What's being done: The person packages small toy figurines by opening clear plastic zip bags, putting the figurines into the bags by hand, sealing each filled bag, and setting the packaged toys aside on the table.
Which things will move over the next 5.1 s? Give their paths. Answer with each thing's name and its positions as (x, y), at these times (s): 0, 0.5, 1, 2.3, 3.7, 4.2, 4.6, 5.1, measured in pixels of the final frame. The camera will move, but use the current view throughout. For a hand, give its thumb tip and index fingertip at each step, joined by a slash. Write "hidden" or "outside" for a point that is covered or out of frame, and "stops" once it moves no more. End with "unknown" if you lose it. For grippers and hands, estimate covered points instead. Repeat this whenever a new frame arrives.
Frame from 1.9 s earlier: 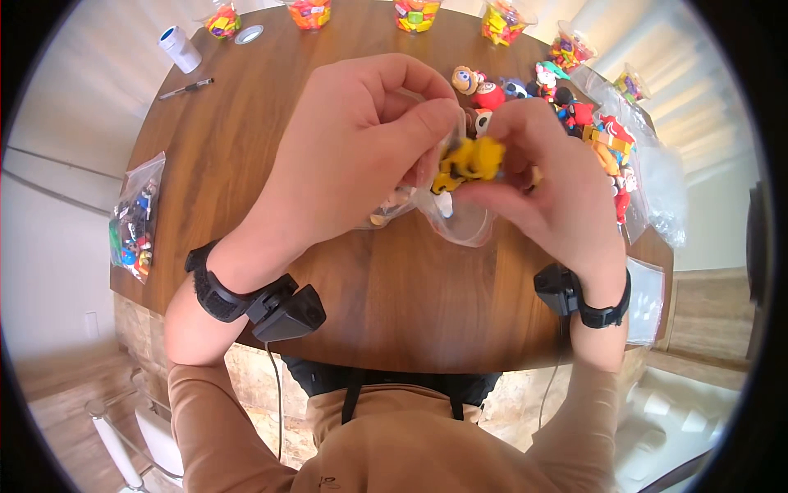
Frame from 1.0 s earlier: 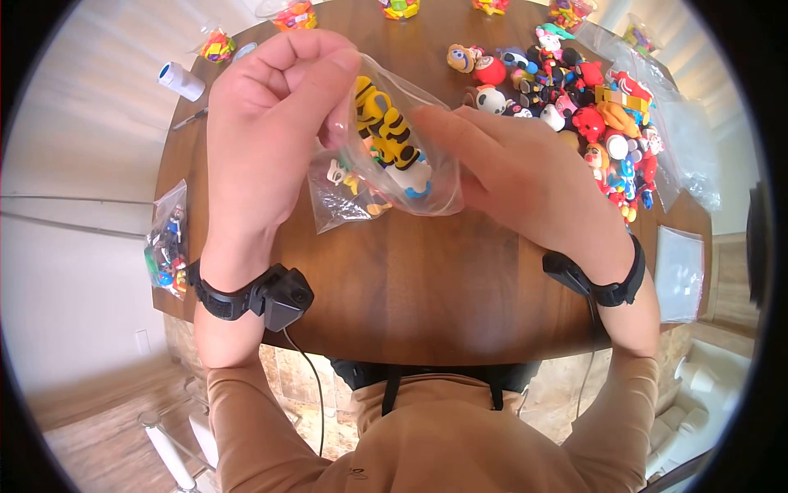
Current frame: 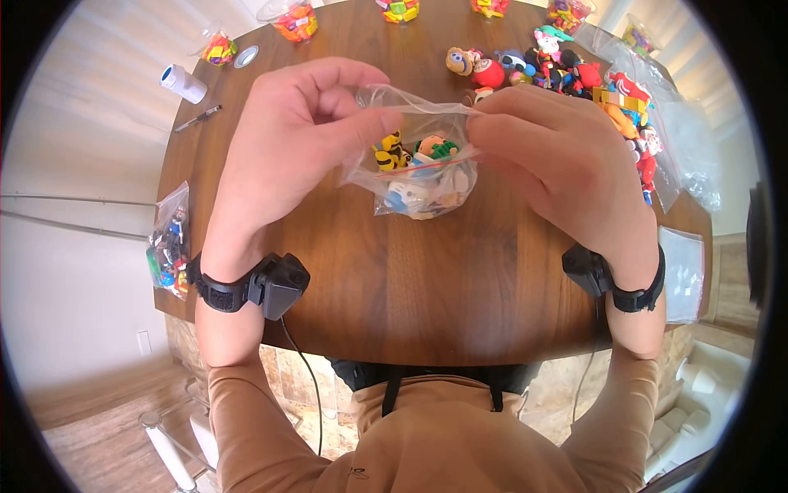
clear zip bag: (412, 158) (407, 156) (473, 223) (451, 238) (414, 206) (469, 195) (514, 198) (526, 197)
yellow and black striped figurine: (390, 152) (362, 154) hidden (440, 217) (401, 242) (498, 253) (558, 259) (567, 238)
red tiger figurine: hidden hidden hidden (506, 215) (464, 110) (429, 185) (472, 179) (491, 224)
left hand: (381, 105)/(384, 93) (377, 115)/(388, 104) (452, 217)/(448, 220) (456, 153)/(460, 152) (398, 106)/(424, 91) (384, 172)/(411, 144) (382, 175)/(395, 155) (370, 193)/(363, 167)
right hand: (495, 154)/(484, 134) (509, 156)/(489, 141) (600, 127)/(586, 88) (528, 208)/(484, 166) (508, 198)/(475, 176) (543, 209)/(517, 198) (568, 226)/(578, 205) (596, 187)/(579, 167)

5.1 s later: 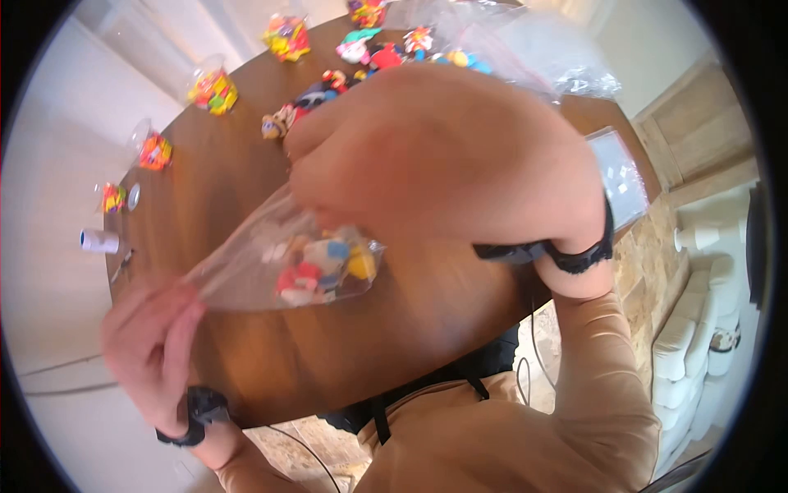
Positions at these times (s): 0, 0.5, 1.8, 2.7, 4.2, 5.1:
clear zip bag: (293, 256) (256, 272) (269, 264) (285, 264) (290, 259) (298, 264)
yellow and black striped figurine: (361, 263) (300, 283) (317, 274) (329, 269) stops
red tiger figurine: (299, 282) (260, 294) (270, 288) (276, 295) (275, 297) (281, 300)
left hand: (198, 310)/(181, 299) (181, 307)/(174, 291) (158, 284)/(134, 256) (256, 230)/(245, 199) (256, 221)/(251, 206) (260, 225)/(257, 212)
right hand: (353, 205)/(329, 197) (226, 271)/(212, 277) (245, 283)/(216, 280) (294, 157)/(274, 149) (301, 184)/(312, 170) (304, 193)/(313, 181)

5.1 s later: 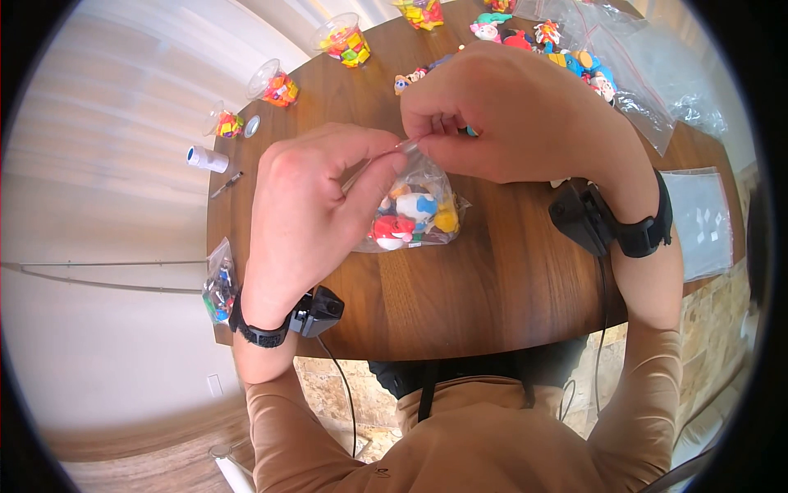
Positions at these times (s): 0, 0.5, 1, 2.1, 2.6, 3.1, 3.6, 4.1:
clear zip bag: (416, 202) (422, 204) (423, 208) (398, 205) (382, 207) (376, 210) (371, 218) (364, 225)
yellow and black striped figurine: (446, 216) (446, 214) (447, 220) (424, 211) (417, 216) (414, 211) (399, 221) (390, 232)
red tiger figurine: (392, 230) (397, 230) (399, 235) (392, 231) (384, 232) (388, 233) (377, 237) (376, 239)
left hand: (390, 160)/(389, 148) (392, 160)/(394, 147) (395, 164)/(397, 152) (354, 182)/(352, 175) (325, 200)/(325, 197) (327, 222)/(321, 213) (320, 232)/(315, 233) (296, 250)/(292, 254)

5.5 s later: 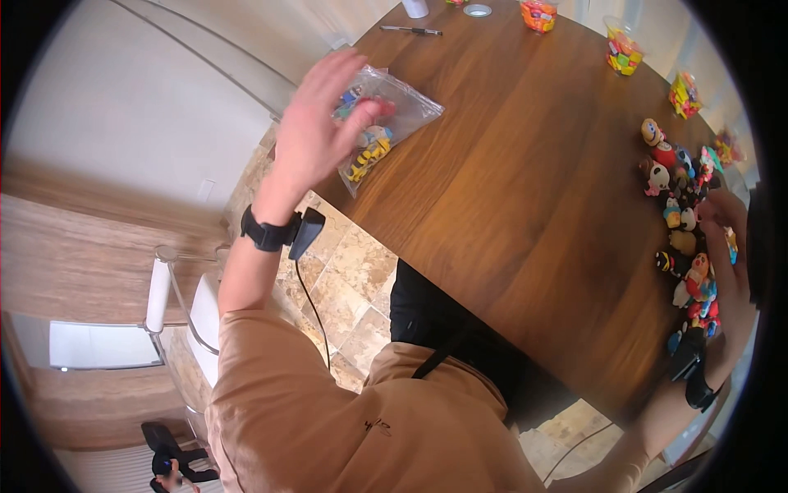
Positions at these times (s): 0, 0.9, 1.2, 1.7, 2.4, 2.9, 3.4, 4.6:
clear zip bag: (698, 419) (698, 419) (695, 422) hidden (597, 126) (568, 126) (510, 79) (522, 160)
panda figurine in pink: (656, 177) (656, 177) (656, 177) (656, 177) (656, 177) (656, 177) (655, 183) (556, 187)
left hand: (380, 111)/(363, 62) (380, 164)/(385, 111) (378, 162)/(378, 113) (486, 196)/(470, 99) (613, 165)/(604, 142) (566, 158)/(570, 153) (535, 92)/(541, 88) (570, 159)/(574, 163)
right hand: (716, 227)/(713, 197) (688, 444)/(694, 445) (684, 449)/(688, 448) unknown

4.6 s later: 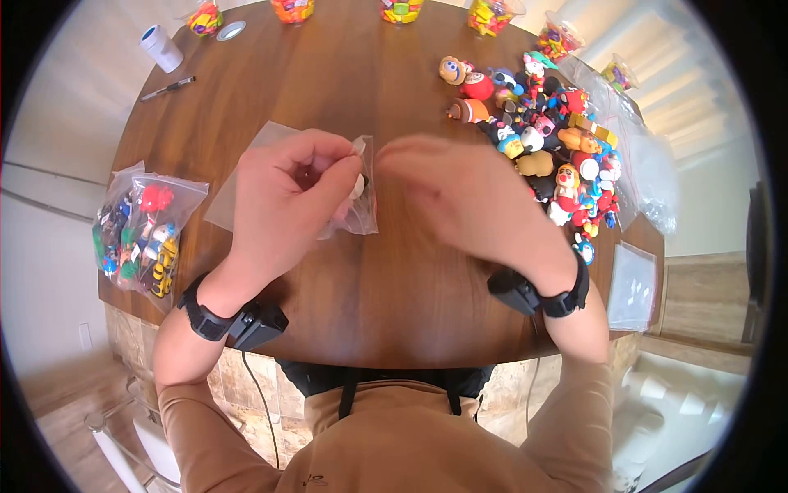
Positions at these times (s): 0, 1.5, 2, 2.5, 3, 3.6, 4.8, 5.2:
clear zip bag: (302, 182) (292, 178) (302, 180) (306, 167) (357, 191) (363, 211) (376, 208) (370, 205)
panda figurine in pink: (355, 189) (338, 181) (327, 197) (328, 173) hidden hidden hidden hidden
round red figurine: (478, 86) (474, 82) (354, 173) (271, 215) (288, 237) hidden hidden hidden
blue, tan and black figurine: (507, 142) (507, 142) (507, 142) (507, 142) (489, 144) (397, 175) (362, 226) hidden
black figurine with yellow and red trim: (542, 187) (542, 187) (542, 187) (542, 187) (542, 187) hidden (391, 192) (387, 199)
brown capybara figurine: (534, 164) (534, 164) (534, 164) (534, 164) (534, 164) (534, 164) (534, 164) (515, 172)
left hand: (347, 161)/(355, 161) (320, 173)/(310, 176) (318, 145)/(316, 153) (290, 119)/(289, 124) (322, 150)/(328, 151) (356, 161)/(361, 164) (368, 175)/(369, 173) (380, 204)/(378, 204)
right hand: (422, 177)/(404, 165) (484, 82)/(470, 69) (346, 180)/(343, 174) (326, 217)/(326, 209) (491, 154)/(471, 117) (390, 216)/(388, 139) (437, 197)/(412, 178) (540, 183)/(529, 176)

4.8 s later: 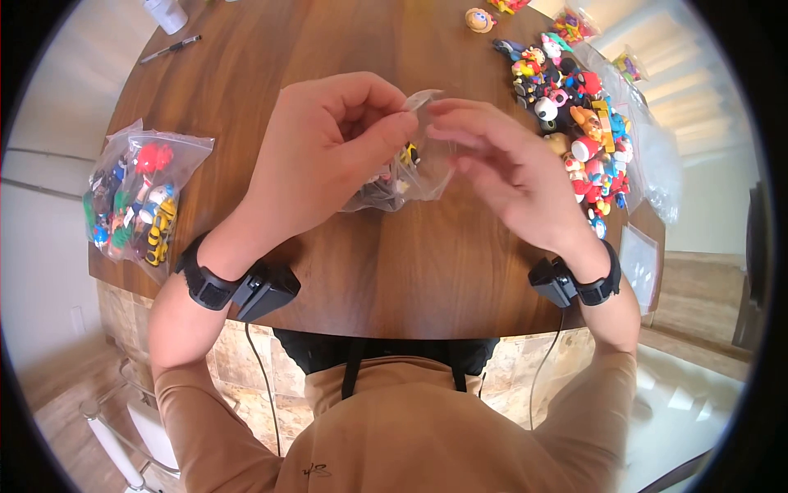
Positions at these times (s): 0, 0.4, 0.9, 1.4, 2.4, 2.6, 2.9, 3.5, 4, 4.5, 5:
clear zip bag: (400, 166) (395, 164) (408, 168) (408, 184) (397, 187) (399, 193) (405, 199) (374, 198) (389, 241) (454, 117) (477, 97)
round red figurine: hidden hidden hidden hidden hidden hidden hidden (352, 247) (388, 314) hidden hidden
blue, tan and black figurine: (384, 185) hidden hidden hidden hidden hidden hidden (380, 204) hidden hidden hidden
black figurine with yellow and red trim: (409, 155) (409, 161) (410, 170) (420, 164) hidden hidden hidden hidden hidden (412, 133) (436, 99)
brown capybara figurine: (557, 144) (539, 147) (513, 151) hidden hidden hidden hidden (419, 208) (387, 288) hidden hidden
orange cat figurine: (586, 121) (586, 121) (586, 121) (586, 121) (499, 143) (451, 162) (431, 166) (386, 177) (332, 279) (449, 181) (505, 109)
left hand: (408, 122)/(406, 122) (411, 159)/(407, 159) (401, 154)/(401, 154) (399, 156)/(402, 147) (415, 146)/(410, 146) (427, 150)/(420, 148) (420, 128)/(424, 129) (378, 131)/(354, 143) (429, 155)/(445, 154) (400, 66)/(427, 68) (418, 49)/(429, 39)
right hand: (473, 155)/(450, 131) (561, 156)/(550, 148) (529, 164)/(515, 113) (403, 187)/(392, 155) (530, 128)/(502, 116) (489, 140)/(461, 131) (446, 165)/(433, 158) (483, 148)/(470, 169) (469, 218)/(502, 203) (537, 174)/(562, 155) (571, 116)/(574, 108)

